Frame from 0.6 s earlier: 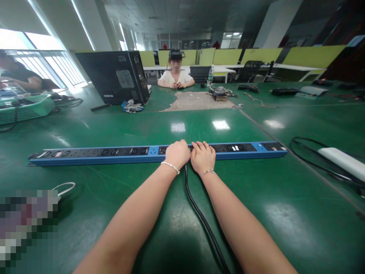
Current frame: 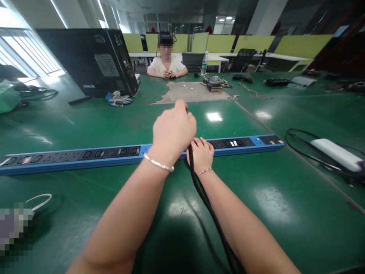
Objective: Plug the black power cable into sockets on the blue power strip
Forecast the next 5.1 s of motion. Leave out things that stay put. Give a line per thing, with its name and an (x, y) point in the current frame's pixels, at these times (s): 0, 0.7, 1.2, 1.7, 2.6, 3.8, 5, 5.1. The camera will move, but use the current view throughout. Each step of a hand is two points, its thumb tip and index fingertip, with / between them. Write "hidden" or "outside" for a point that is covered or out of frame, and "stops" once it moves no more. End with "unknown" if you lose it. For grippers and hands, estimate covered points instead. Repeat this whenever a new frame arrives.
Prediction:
black power cable: (208, 204) (140, 215) (145, 215) (148, 217) (127, 209) (118, 220) (94, 211) (118, 215)
left hand: (184, 120)/(179, 117) (142, 146)/(143, 145) (148, 148)/(146, 147) (150, 149)/(146, 147) (120, 137)/(116, 137) (114, 150)/(111, 149) (102, 134)/(100, 132) (124, 140)/(124, 139)
right hand: (190, 148)/(188, 141) (191, 148)/(189, 141) (191, 148)/(189, 141) (178, 155)/(176, 146) (174, 157)/(171, 148) (175, 157)/(171, 149) unknown

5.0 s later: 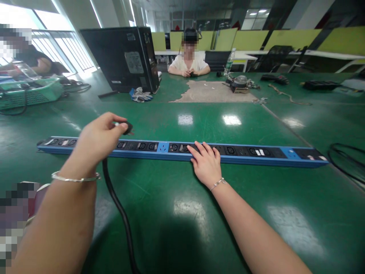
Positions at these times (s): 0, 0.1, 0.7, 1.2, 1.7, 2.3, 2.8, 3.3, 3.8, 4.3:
black power cable: (114, 198) (135, 206) (153, 210) (155, 214) (154, 211) (154, 211) (178, 211) (188, 209) (188, 208) (191, 208)
left hand: (126, 127)/(124, 125) (145, 135)/(144, 134) (165, 142)/(162, 143) (165, 143)/(162, 144) (165, 143)/(162, 143) (165, 144)/(162, 144) (191, 143)/(189, 143) (196, 141)/(194, 140) (196, 142)/(194, 140) (200, 144)/(197, 142)

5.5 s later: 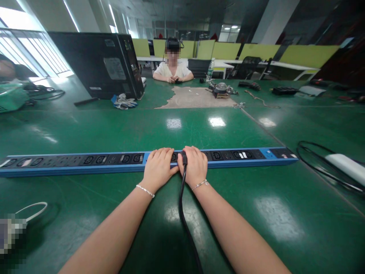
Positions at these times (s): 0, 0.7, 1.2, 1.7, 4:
black power cable: (181, 213) (243, 206) (249, 210) (243, 216) (280, 216)
right hand: (180, 155)/(183, 150) (234, 143)/(226, 139) (236, 148)/(230, 147) (227, 151)/(227, 145) (264, 148)/(256, 145)

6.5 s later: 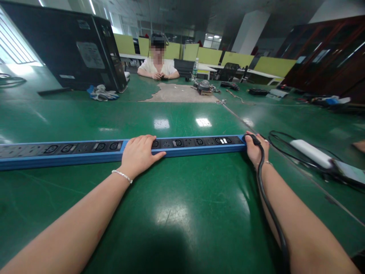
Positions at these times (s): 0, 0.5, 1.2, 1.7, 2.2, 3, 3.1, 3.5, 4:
black power cable: (265, 198) (260, 197) (259, 195) (257, 195) (241, 196) (227, 196) (226, 197) (227, 197) (203, 199)
right hand: (247, 137)/(244, 134) (242, 134)/(236, 133) (238, 137)/(237, 133) (239, 136)/(235, 135) (217, 133)/(213, 133) (209, 138)/(210, 134) (209, 139)/(210, 134) (209, 139)/(210, 134) (180, 138)/(178, 136)

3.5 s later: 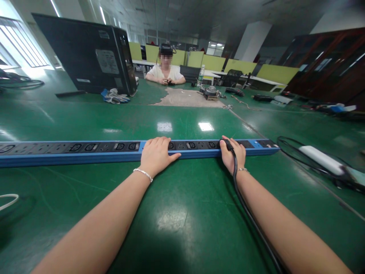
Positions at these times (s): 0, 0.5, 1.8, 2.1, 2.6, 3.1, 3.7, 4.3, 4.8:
black power cable: (241, 199) (219, 200) (207, 199) (202, 202) (194, 209) (194, 206) (190, 202) (182, 194) (183, 193)
left hand: (179, 154)/(171, 140) (179, 154)/(171, 140) (178, 153)/(171, 141) (177, 152)/(170, 141) (176, 151)/(170, 141) (181, 152)/(187, 140) (183, 147)/(188, 140) stops
right hand: (222, 142)/(221, 138) (196, 140)/(193, 138) (182, 136)/(182, 137) (178, 137)/(181, 136) (179, 143)/(183, 136) (183, 149)/(183, 139) (188, 149)/(183, 142) stops

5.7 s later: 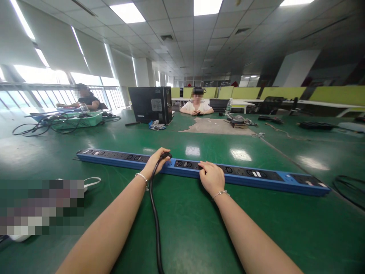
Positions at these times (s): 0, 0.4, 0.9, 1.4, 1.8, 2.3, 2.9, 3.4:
black power cable: (154, 209) (158, 209) (157, 204) (157, 197) (157, 201) stops
left hand: (168, 157)/(169, 152) (172, 162)/(172, 157) stops

